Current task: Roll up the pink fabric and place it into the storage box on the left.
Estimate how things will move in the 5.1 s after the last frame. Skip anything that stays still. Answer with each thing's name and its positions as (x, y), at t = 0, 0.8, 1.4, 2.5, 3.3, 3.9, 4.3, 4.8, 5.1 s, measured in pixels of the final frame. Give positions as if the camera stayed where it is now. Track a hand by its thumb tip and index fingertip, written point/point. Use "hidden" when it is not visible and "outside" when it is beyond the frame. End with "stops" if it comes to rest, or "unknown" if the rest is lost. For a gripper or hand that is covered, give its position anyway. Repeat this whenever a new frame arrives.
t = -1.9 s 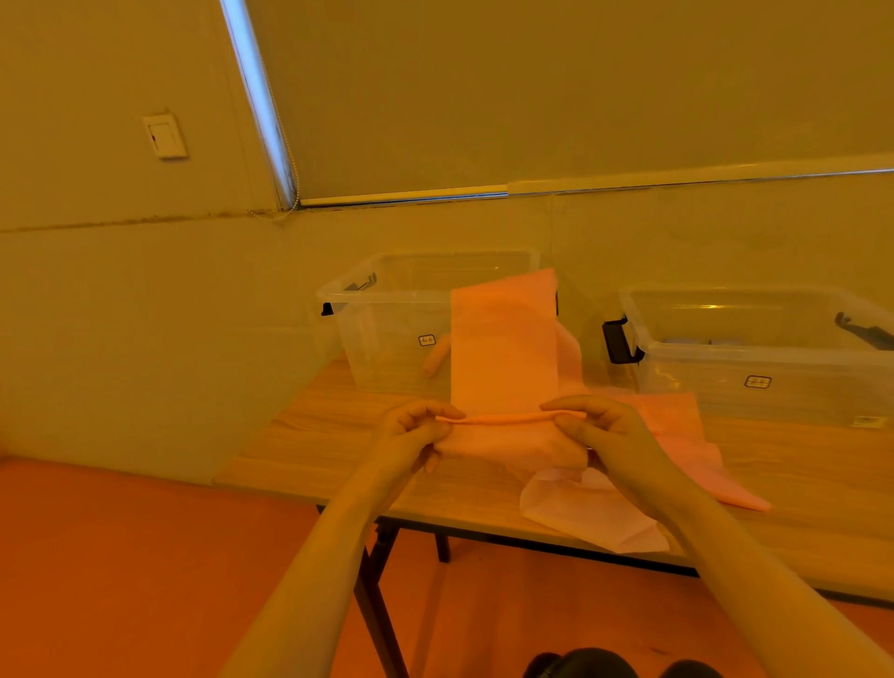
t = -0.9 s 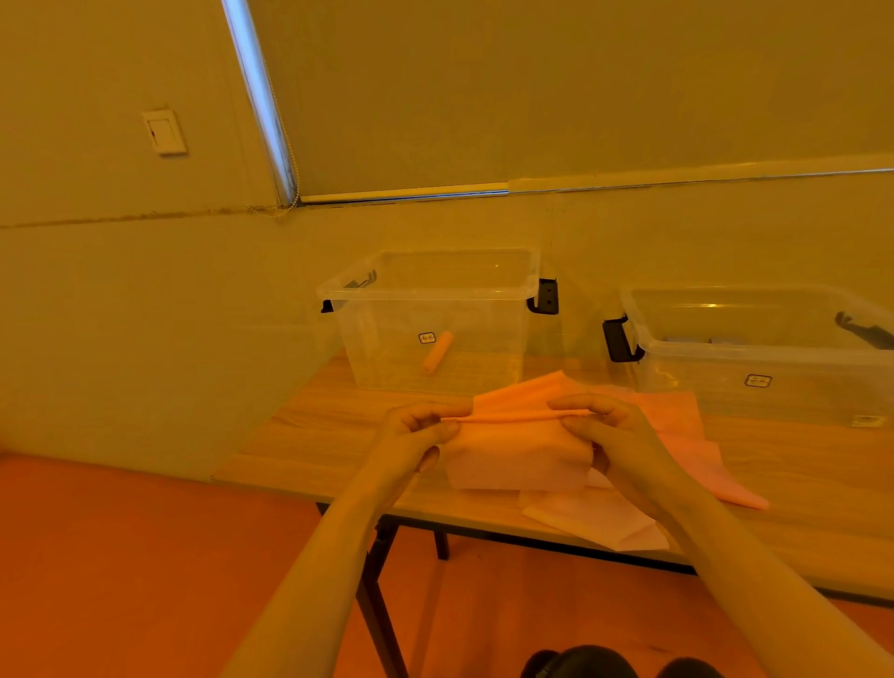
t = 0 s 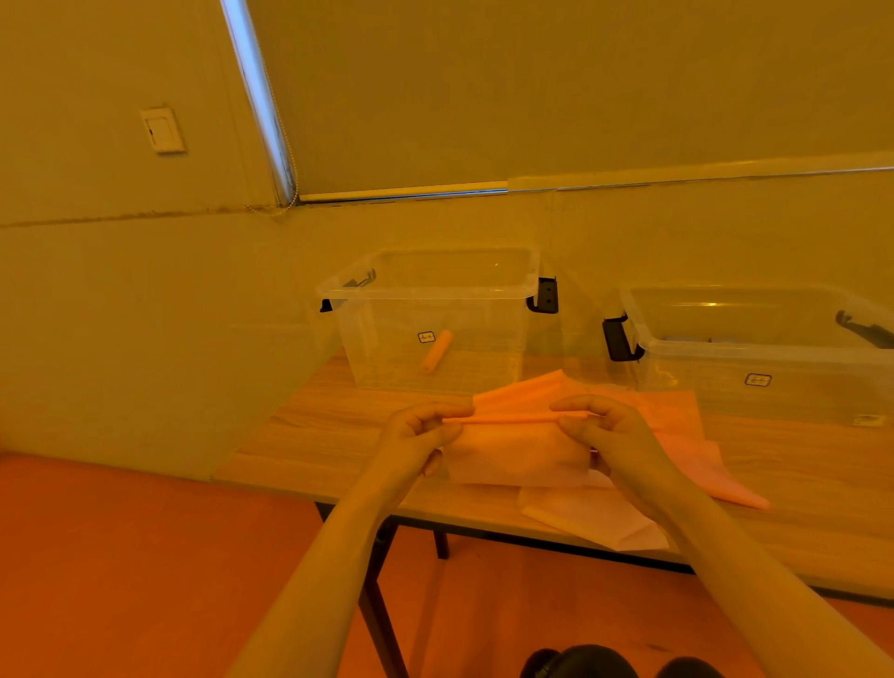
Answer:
pink fabric strip: (514, 432) (515, 429) (515, 427) (537, 381) stops
left hand: (458, 420)/(472, 410) (456, 415)/(467, 404) (463, 408)/(468, 411) (494, 361)/(499, 353) (509, 354)/(506, 350) (506, 353)/(506, 340) (504, 361)/(506, 351) stops
right hand: (558, 417)/(549, 407) (559, 412)/(549, 406) (559, 415)/(555, 396) (579, 359)/(578, 350) (588, 358)/(583, 345) (587, 358)/(582, 348) (585, 360)/(581, 354) (582, 368)/(576, 356) (583, 370)/(576, 355)

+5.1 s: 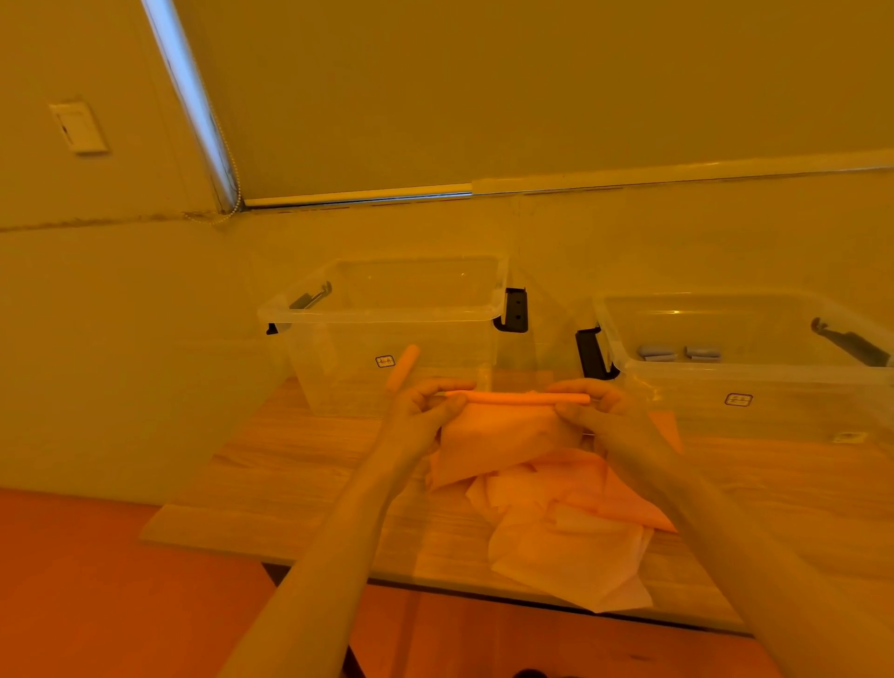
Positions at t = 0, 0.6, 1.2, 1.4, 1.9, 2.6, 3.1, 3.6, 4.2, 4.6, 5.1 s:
pink fabric strip: (511, 418) (509, 419) (509, 418) (508, 418) (514, 405) (515, 402) (519, 399) (516, 402) (531, 372) (537, 316) (573, 286)
left hand: (466, 397)/(473, 385) (460, 391)/(468, 398) (471, 393)/(471, 378) (467, 398)/(473, 390) (475, 389)/(472, 367) (478, 384)/(473, 362) (482, 379)/(473, 356) (482, 375)/(475, 358) (494, 337)/(497, 328) (508, 269)/(511, 258) (543, 252)/(550, 239)
right hand: (555, 404)/(547, 388) (554, 401)/(546, 391) (554, 400)/(546, 393) (555, 399)/(546, 391) (563, 381)/(556, 372) (562, 387)/(558, 369) (566, 383)/(562, 362) (567, 377)/(561, 369) (583, 350)/(579, 335) (599, 273)/(587, 271) (634, 245)/(621, 248)

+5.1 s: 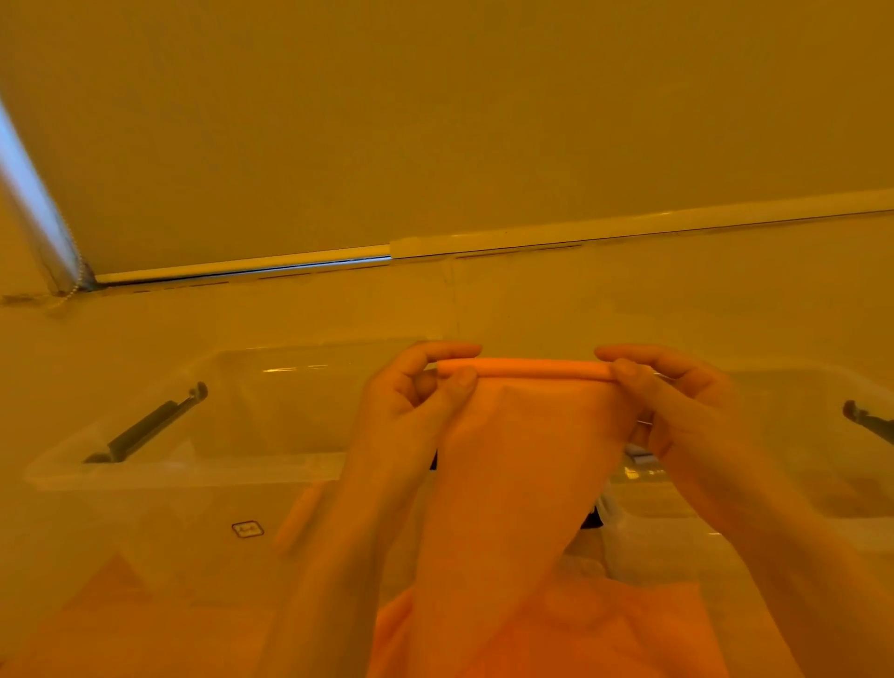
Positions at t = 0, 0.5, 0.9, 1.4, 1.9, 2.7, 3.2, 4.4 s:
pink fabric strip: (524, 426) (571, 420) (572, 421) (577, 425) (563, 427) (560, 442) (565, 440) (571, 449)
left hand: (471, 365)/(479, 344) (517, 358)/(518, 337) (514, 355)/(522, 345) (518, 367)/(529, 362) (513, 366)/(518, 354) (500, 361)/(512, 365) (514, 374)/(518, 361) (506, 376)/(523, 374)
right hand: (621, 362)/(596, 353) (683, 373)/(637, 351) (656, 378)/(632, 352) (677, 388)/(633, 364) (649, 386)/(627, 364) (640, 380)/(620, 379) (642, 390)/(618, 372) (632, 391)/(614, 387)

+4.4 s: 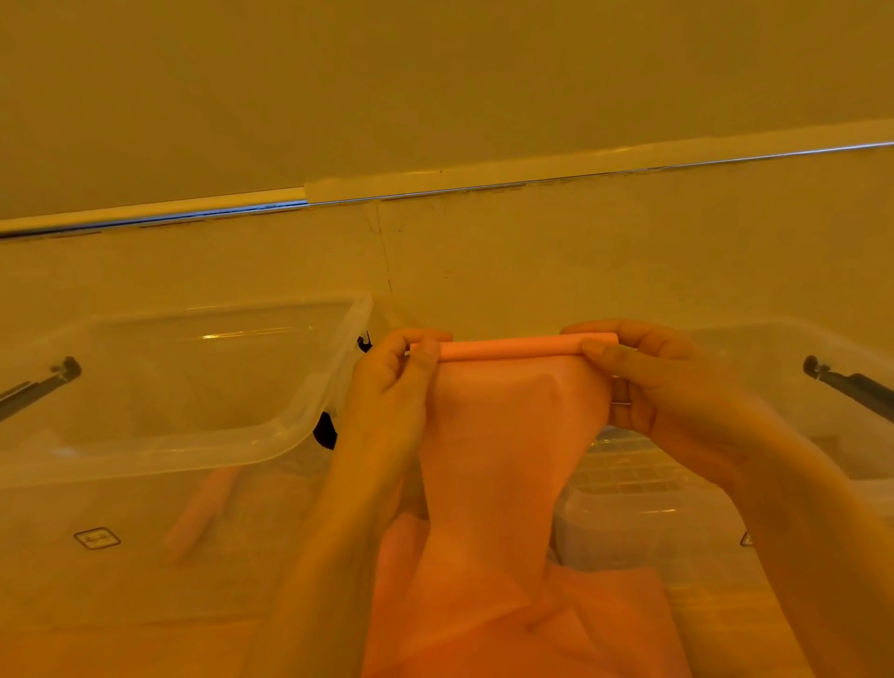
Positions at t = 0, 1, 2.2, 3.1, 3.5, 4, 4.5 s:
left hand: (427, 327)/(450, 326) (434, 324)/(450, 322) (442, 345)/(446, 321) (433, 320)/(443, 329) (438, 319)/(446, 309) (448, 329)/(456, 325) (441, 322)/(451, 333)
right hand: (577, 340)/(557, 337) (586, 339)/(560, 316) (579, 364)/(562, 336) (579, 347)/(567, 328) (595, 313)/(561, 324) (578, 344)/(564, 302) (578, 344)/(563, 342)

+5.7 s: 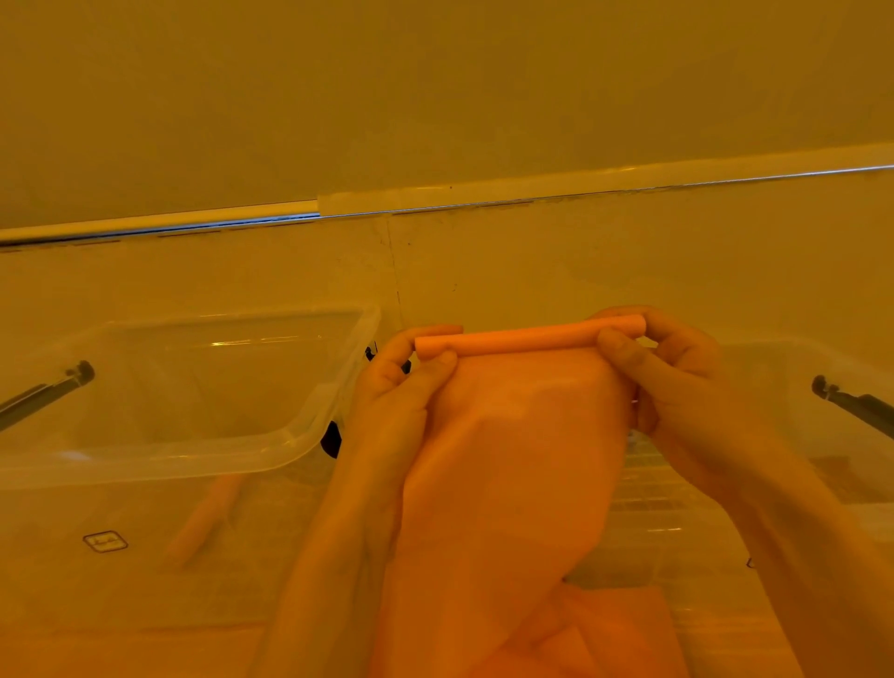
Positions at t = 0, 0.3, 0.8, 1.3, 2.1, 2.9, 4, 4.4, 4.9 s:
pink fabric strip: (525, 412) (524, 417) (532, 418) (527, 424) (513, 424) (514, 424) (509, 421) stops
left hand: (454, 346)/(463, 324) (457, 347)/(472, 333) (458, 346)/(471, 339) (460, 347)/(465, 322) (447, 343)/(456, 342) (450, 347)/(464, 356) (454, 349)/(463, 338) (449, 344)/(457, 344) (439, 333)/(455, 337)
right hand: (598, 325)/(581, 328) (575, 361)/(573, 334) (596, 361)/(572, 340) (589, 356)/(571, 350) (597, 356)/(565, 364) (593, 354)/(566, 363) (600, 348)/(567, 352) (594, 363)/(569, 349) (601, 352)/(567, 344)

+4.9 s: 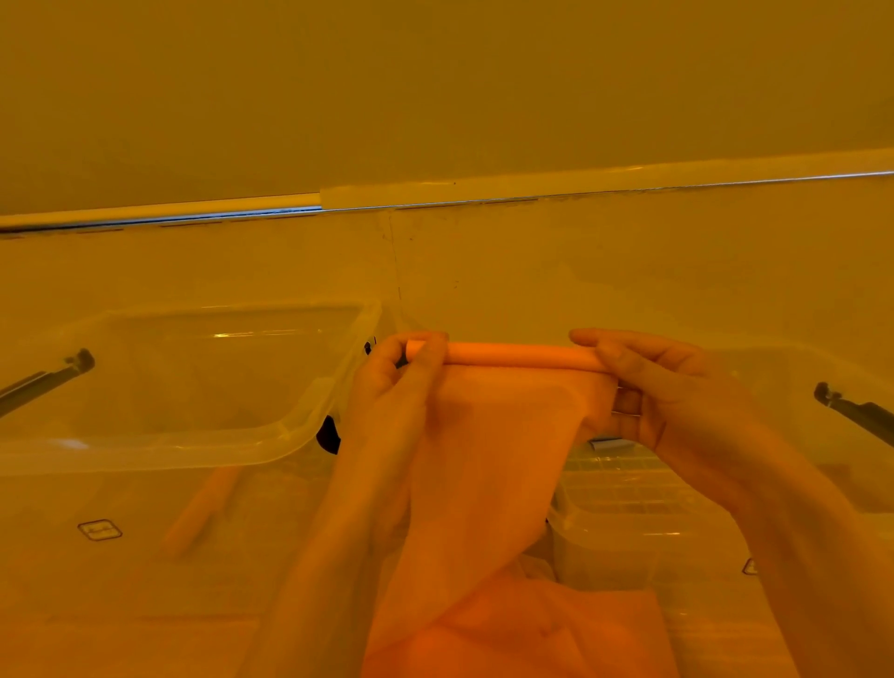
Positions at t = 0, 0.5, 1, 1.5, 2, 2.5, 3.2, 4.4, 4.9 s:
left hand: (438, 329)/(454, 334) (434, 337)/(448, 339) (437, 335)/(453, 326) (438, 340)/(454, 330) (446, 346)/(452, 328) (445, 339)/(458, 326) (437, 331)/(452, 330) (437, 335)/(453, 339) (446, 334)/(458, 328)
right hand: (601, 352)/(568, 344) (596, 374)/(571, 342) (578, 352)/(569, 331) (593, 366)/(569, 374) (581, 360)/(562, 346) (591, 362)/(560, 349) (600, 358)/(579, 336) (597, 353)/(573, 359) (601, 349)/(576, 366)

